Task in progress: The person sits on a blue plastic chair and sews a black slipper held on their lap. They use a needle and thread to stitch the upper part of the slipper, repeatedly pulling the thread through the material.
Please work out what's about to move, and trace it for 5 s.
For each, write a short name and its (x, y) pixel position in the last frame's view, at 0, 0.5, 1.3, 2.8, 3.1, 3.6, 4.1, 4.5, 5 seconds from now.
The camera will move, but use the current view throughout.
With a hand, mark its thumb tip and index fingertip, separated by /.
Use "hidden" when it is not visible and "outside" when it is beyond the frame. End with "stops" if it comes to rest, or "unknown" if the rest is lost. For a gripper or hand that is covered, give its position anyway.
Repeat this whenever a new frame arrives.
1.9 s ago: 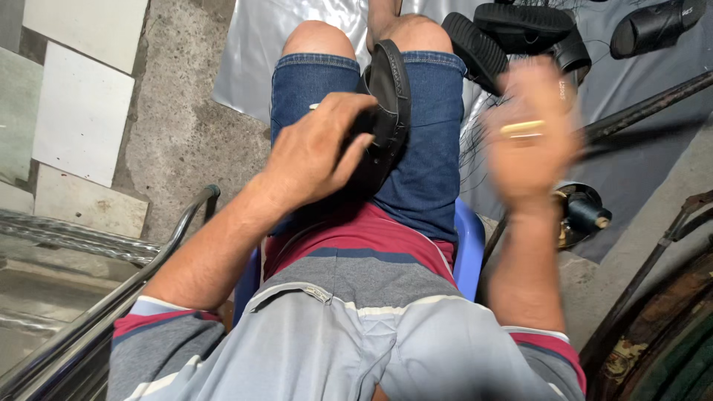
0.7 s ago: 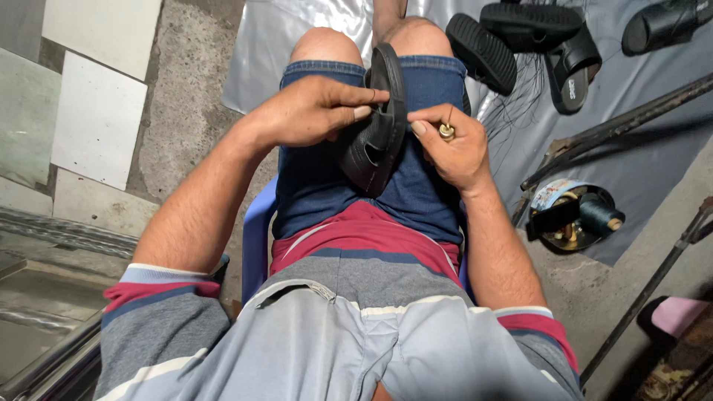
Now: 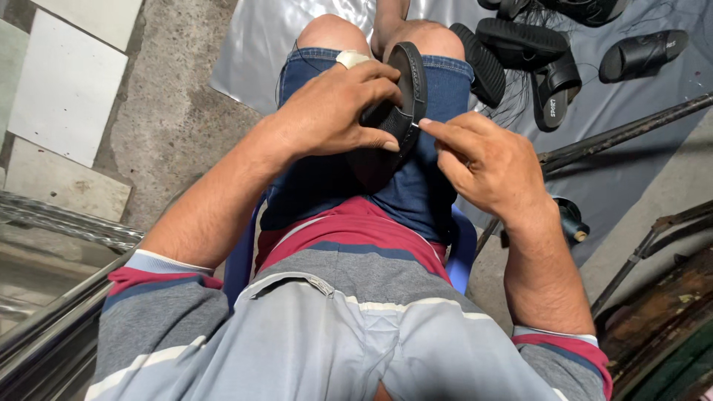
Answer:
black slipper: (396, 111) (404, 107) (408, 83) (407, 105) (400, 110) (408, 100) (410, 88) (404, 98) (401, 99)
brass-handled stitching awl: (421, 126) (423, 125) hidden (428, 119) (474, 122) (473, 151) (486, 169) (460, 140) (493, 134)
black sewing thread: hidden hidden hidden hidden (448, 119) (450, 127) (455, 134) (421, 126) (436, 124)
left hand: (395, 150)/(397, 102) (410, 149)/(394, 109) (419, 134)/(408, 110) (406, 129)/(444, 94) (396, 121)/(427, 96) (434, 135)/(431, 98) (434, 122)/(436, 118) (407, 112)/(413, 106) (403, 134)/(405, 128)
right hand: (447, 146)/(425, 123) (441, 150)/(426, 121) (424, 129)/(440, 114) (426, 139)/(427, 122) (494, 157)/(479, 118) (479, 153)/(466, 122) (470, 153)/(479, 107) (431, 137)/(429, 135) (463, 132)/(461, 127)

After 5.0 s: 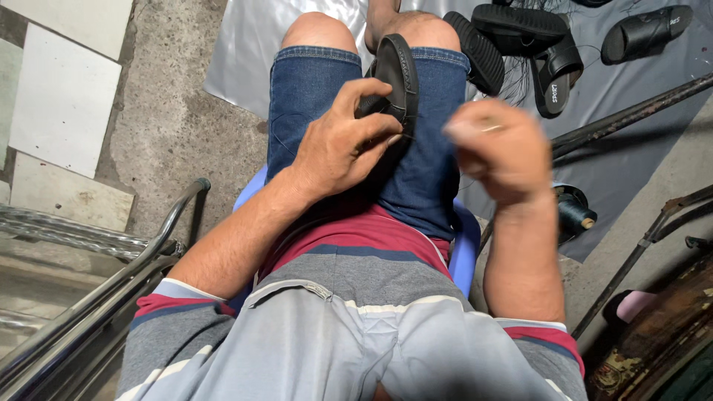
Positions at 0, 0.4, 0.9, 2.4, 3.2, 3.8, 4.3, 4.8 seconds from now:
black slipper: (392, 98) (384, 115) (372, 119) (372, 119) (387, 120) (391, 110) (380, 128) (386, 118)
brass-handled stitching awl: (488, 129) (475, 117) (443, 118) (465, 130) (478, 131) (427, 133) (422, 154) (452, 186)
black sewing thread: (428, 122) (440, 120) (329, 41) hidden hidden hidden hidden hidden
left hand: (395, 135)/(397, 129) (360, 119)/(368, 94) outside/(247, 31) (332, 75)/(343, 68) (396, 146)/(402, 94) (396, 156)/(399, 126) (378, 167)/(378, 140) (390, 161)/(384, 126)
right hand: (457, 128)/(455, 124) (484, 116)/(476, 81) (420, 109)/(418, 107) (436, 121)/(433, 117) (465, 123)/(466, 102) (409, 128)/(413, 97) (398, 150)/(400, 133) (431, 183)/(421, 165)

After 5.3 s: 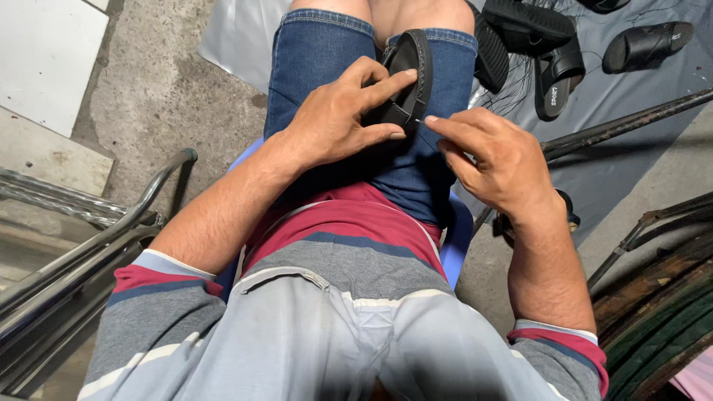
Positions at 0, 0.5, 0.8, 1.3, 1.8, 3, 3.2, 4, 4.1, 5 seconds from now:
black slipper: (403, 91) (414, 84) (415, 84) (420, 79) (419, 70) (425, 62) (417, 78) (421, 81) (424, 80) (420, 76)
brass-handled stitching awl: (426, 123) (431, 112) (431, 110) (440, 108) hidden (440, 101) (432, 103) (428, 104) stops
left hand: (400, 135)/(412, 73) (411, 127)/(422, 65) (413, 125)/(425, 63) (426, 127)/(434, 66) (438, 125)/(444, 69) (434, 115)/(442, 56) (389, 100)/(408, 85) (405, 104)/(415, 80) (409, 104)/(416, 85) (403, 112)/(416, 94)
right hand: (444, 143)/(429, 122) (456, 131)/(435, 107) (460, 129)/(438, 104) (453, 132)/(443, 105) (464, 123)/(447, 106) (446, 112)/(444, 101) (442, 119)/(440, 106) (432, 129)/(436, 106) stops

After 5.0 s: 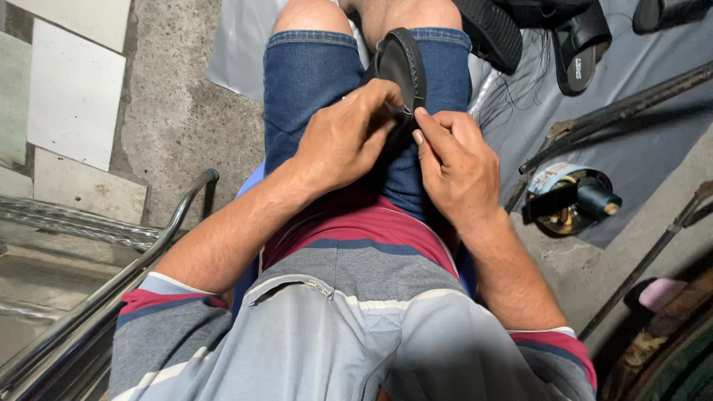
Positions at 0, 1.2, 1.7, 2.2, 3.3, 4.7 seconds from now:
black slipper: (398, 87) (388, 94) (378, 101) (377, 115) (372, 99) (385, 80)
brass-handled stitching awl: (410, 114) (432, 166) (437, 162) (442, 158) (448, 118) (419, 109)
black sewing thread: hidden (399, 149) hidden hidden (408, 108) hidden
left hand: (386, 125)/(395, 107) (389, 146)/(396, 138) (384, 157)/(389, 153) (354, 158)/(362, 124) (364, 110)/(385, 82) (400, 128)/(401, 68)
right hand: (421, 133)/(417, 111) (408, 151)/(408, 151) (464, 161)/(458, 159) (423, 145)/(435, 114) (420, 109)/(417, 105) (443, 125)/(421, 105)

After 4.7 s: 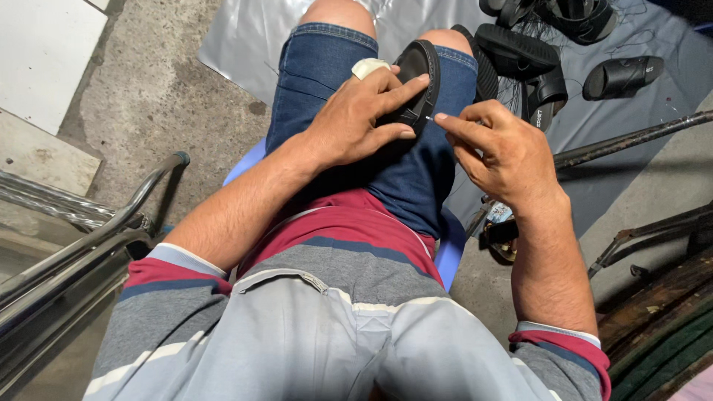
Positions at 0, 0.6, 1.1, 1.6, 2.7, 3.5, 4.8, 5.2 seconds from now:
black slipper: (410, 89) (418, 85) (421, 86) (423, 79) (418, 78) (421, 93) (410, 98) (403, 103)
brass-handled stitching awl: (435, 120) (436, 115) (439, 116) hidden (436, 104) (427, 116) (487, 153) (475, 135)
left hand: (414, 135)/(428, 81) (418, 134)/(438, 80) (424, 136)/(443, 80) (429, 132)/(445, 76) (428, 124)/(429, 67) (408, 146)/(402, 141) (401, 110)/(426, 89) (384, 124)/(396, 88)
right hand: (452, 139)/(439, 117) (457, 136)/(440, 112) (461, 137)/(445, 112) (463, 124)/(445, 104) (446, 114)/(440, 100) (440, 131)/(435, 123) (455, 160)/(465, 110) (437, 131)/(437, 131)

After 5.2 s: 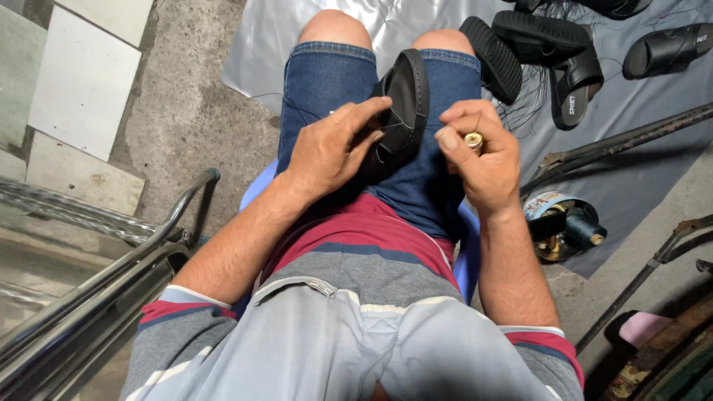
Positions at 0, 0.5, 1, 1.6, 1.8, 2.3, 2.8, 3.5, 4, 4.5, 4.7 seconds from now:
black slipper: (398, 114) (400, 108) (393, 117) (403, 130) (400, 116) (400, 113) (381, 122) (391, 95) (394, 92) stops
brass-handled stitching awl: (474, 140) (460, 152) (465, 152) (460, 144) (456, 146) (457, 149) (441, 138) (419, 123) (423, 118) stops
black sewing thread: (432, 125) (420, 142) (419, 136) (417, 127) (424, 131) (426, 128) hidden hidden hidden hidden hidden
left hand: (381, 136)/(388, 100) (393, 143)/(402, 114) (372, 144)/(378, 143) (359, 161)/(368, 179) (393, 141)/(398, 127) (390, 130)/(413, 114) (228, 68)/(231, 70) (408, 139)/(403, 127) (412, 133)/(410, 123) (422, 130)/(420, 124) (422, 131)/(422, 123)
right hand: (434, 140)/(435, 139) (437, 147)/(438, 142) (447, 140)/(462, 108) (440, 135)/(435, 129) (439, 137)/(432, 132) (435, 136)/(431, 131) (433, 158)/(428, 128) (450, 139)/(422, 118) (458, 135)/(427, 114) (454, 130)/(432, 113) (450, 126)/(432, 113)

